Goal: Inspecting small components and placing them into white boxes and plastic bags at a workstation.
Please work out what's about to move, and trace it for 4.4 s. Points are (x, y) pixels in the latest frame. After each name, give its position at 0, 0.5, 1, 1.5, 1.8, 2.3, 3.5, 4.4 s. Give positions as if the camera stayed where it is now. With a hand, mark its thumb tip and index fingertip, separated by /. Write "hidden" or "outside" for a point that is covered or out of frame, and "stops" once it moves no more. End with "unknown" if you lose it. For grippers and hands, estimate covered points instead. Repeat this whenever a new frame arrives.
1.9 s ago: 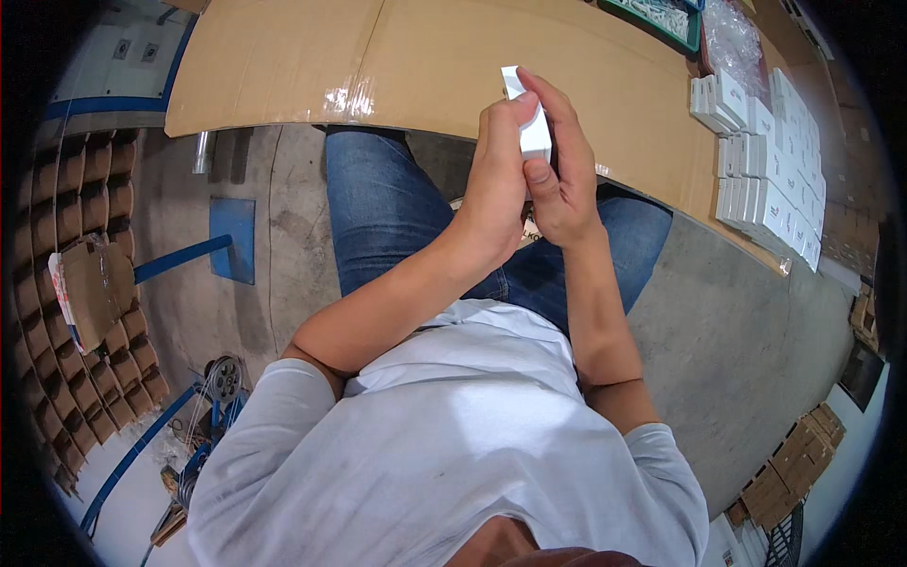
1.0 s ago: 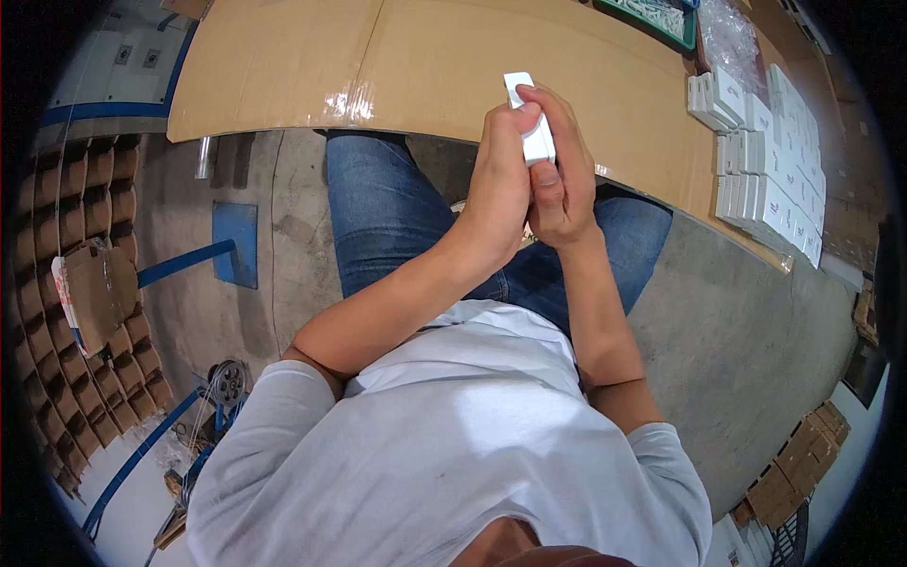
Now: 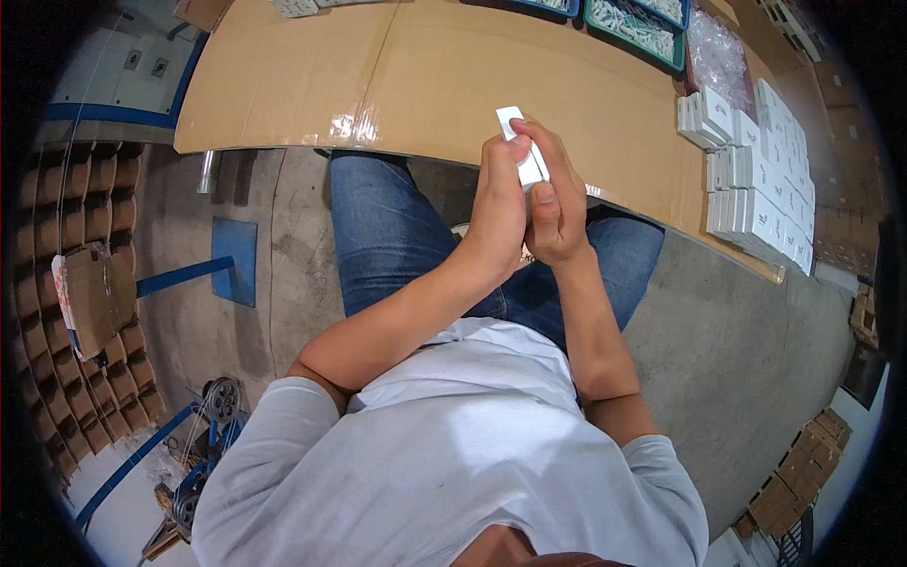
white plastic box base: (522, 150) (511, 156) (525, 188) (550, 170) (545, 181) (556, 150) (541, 134) (525, 141)
white square box lid with logo: (540, 162) (527, 161) (557, 174) (571, 175) (565, 186) (569, 163) (560, 134) (549, 140)
left hand: (503, 136)/(534, 147) (492, 142)/(527, 149) (555, 225)/(514, 93) (537, 141)/(572, 133) (538, 164)/(574, 177) (545, 146)/(576, 155) (527, 119)/(564, 127) (524, 105)/(563, 129)

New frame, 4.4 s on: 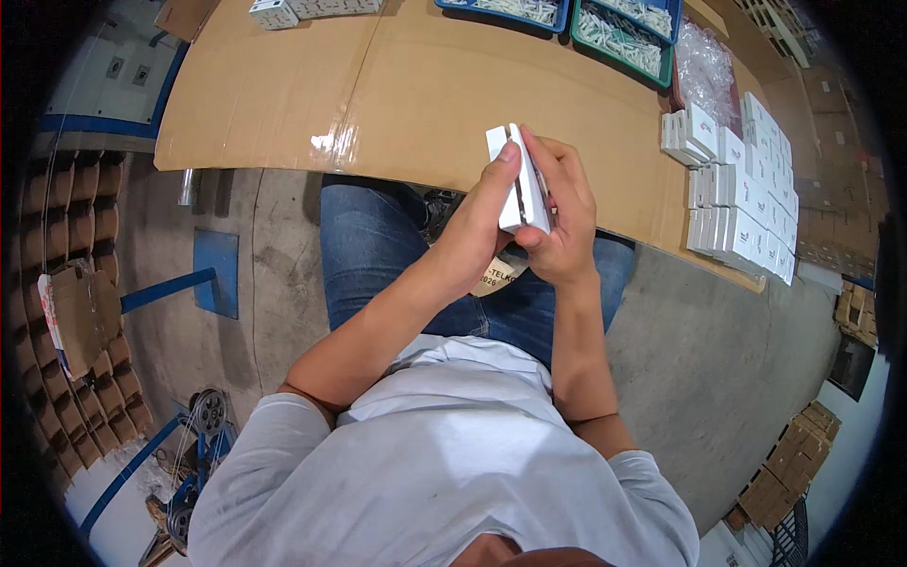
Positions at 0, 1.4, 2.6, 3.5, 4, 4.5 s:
white plastic box base: (506, 180) (524, 180) (479, 189) (478, 219) (439, 160) (480, 182)
white square box lid with logo: (530, 179) (550, 176) (502, 167) (499, 203) (454, 153) (504, 178)
left hand: (506, 143)/(545, 161) (523, 227)/(518, 115) (482, 244)/(480, 134) (477, 247)/(488, 151) (361, 115)/(441, 98) (452, 118)/(520, 142)
right hand: (504, 247)/(528, 132) (522, 185)/(530, 130) (484, 181)/(478, 143) (510, 192)/(484, 158) (488, 202)/(508, 133) (481, 223)/(493, 139)

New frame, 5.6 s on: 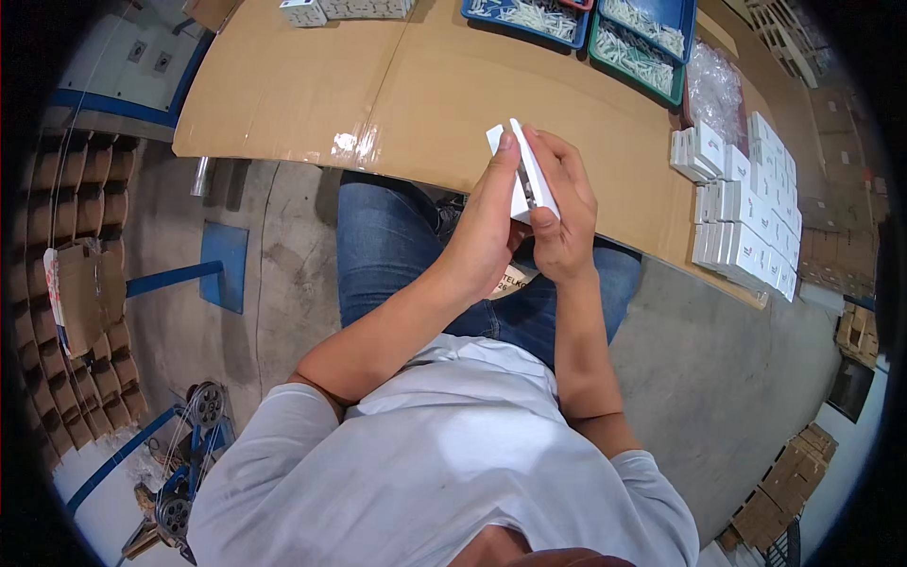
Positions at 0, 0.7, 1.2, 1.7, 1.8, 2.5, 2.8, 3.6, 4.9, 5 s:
white plastic box base: (510, 177) (512, 171) (523, 159) (504, 180) (513, 168) (523, 180) (554, 169) (521, 170) (529, 178) (531, 178)
white square box lid with logo: (536, 172) (533, 173) (543, 166) (526, 182) (533, 177) (542, 183) (576, 154) (538, 171) (546, 182) (549, 182)
left hand: (505, 137)/(541, 147) (487, 118)/(537, 145) (510, 139)/(539, 152) (494, 133)/(537, 162) (503, 137)/(543, 171) (519, 151)/(552, 170) (557, 194)/(537, 133) (527, 157)/(533, 146) (525, 160)/(554, 169) (528, 161)/(556, 170)
right hand: (537, 213)/(530, 133) (501, 234)/(525, 136) (510, 225)/(542, 134) (499, 229)/(525, 152) (502, 227)/(528, 147) (521, 218)/(536, 142) (603, 191)/(566, 129) (511, 232)/(548, 130) (533, 225)/(541, 145) (539, 227)/(543, 146)

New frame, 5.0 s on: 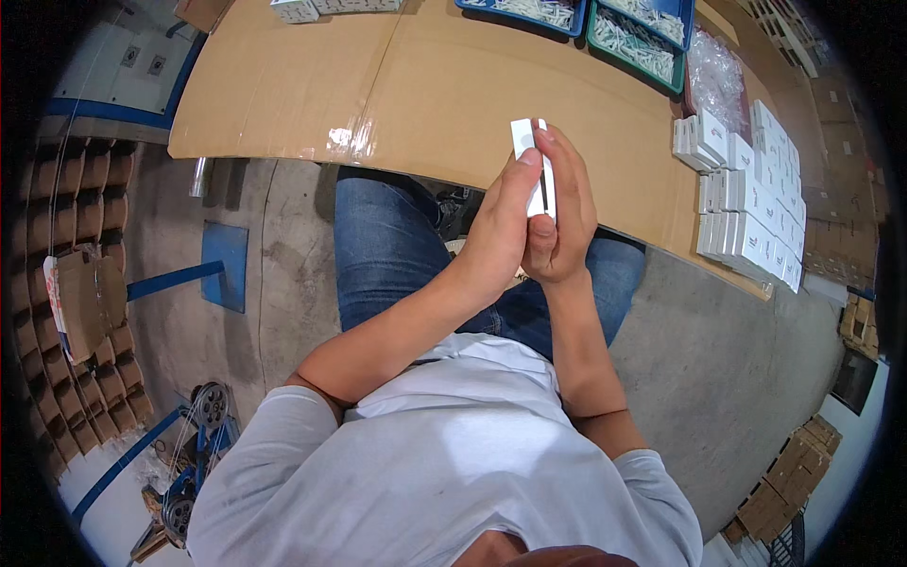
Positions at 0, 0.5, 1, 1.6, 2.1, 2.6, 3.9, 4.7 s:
white plastic box base: (530, 169) (533, 170) (529, 174) (529, 178) (511, 172) (492, 126) (503, 109) (503, 109)
white square box lid with logo: (548, 172) (556, 173) (555, 172) (568, 163) (580, 158) (559, 146) (570, 137) (570, 137)
left hand: (526, 151)/(556, 160) (527, 150)/(557, 163) (523, 149)/(554, 161) (510, 152)/(548, 152) (489, 140)/(523, 140) (496, 157)/(473, 110) (526, 261)/(526, 244) (494, 291)/(487, 297)
right hand: (539, 219)/(542, 135) (554, 218)/(552, 134) (561, 213)/(551, 131) (598, 198)/(564, 121) (585, 157)/(600, 117) (542, 169)/(568, 153) (568, 160)/(589, 139) (760, 138)/(759, 140)

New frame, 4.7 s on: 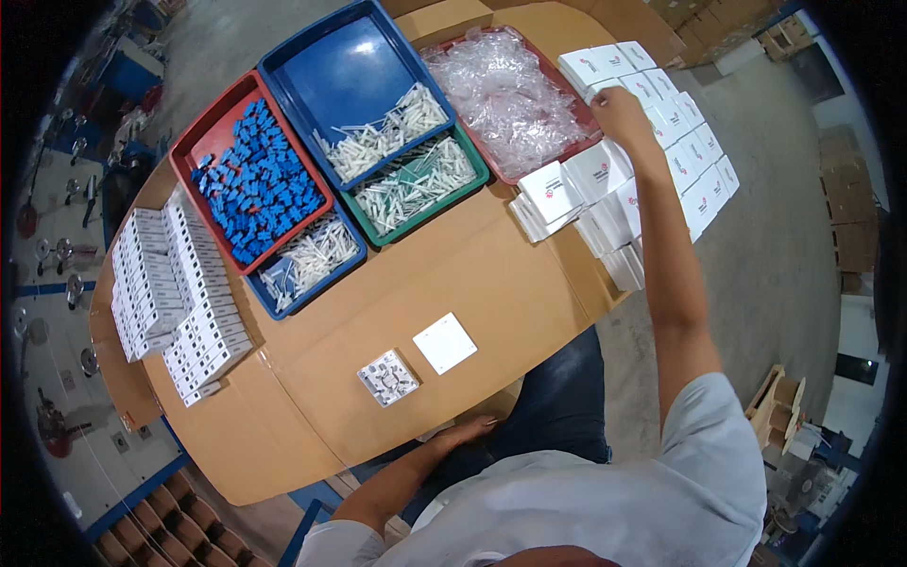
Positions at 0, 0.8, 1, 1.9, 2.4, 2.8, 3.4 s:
small clear plastic bag: hidden (576, 103) (586, 115) (472, 412) (417, 418) (406, 411) (426, 408)
left hand: (500, 423)/(501, 422) (485, 413)/(476, 411) (485, 410)/(476, 404) (461, 419)/(434, 388) (381, 419)/(387, 408) (369, 421)/(364, 415) (421, 415)/(422, 405)
right hand: (594, 101)/(594, 98) (590, 95)/(589, 87) (604, 114)/(604, 110) (495, 422)/(501, 418) (433, 420)/(436, 418) (425, 416)/(430, 415) (434, 410)/(435, 407)

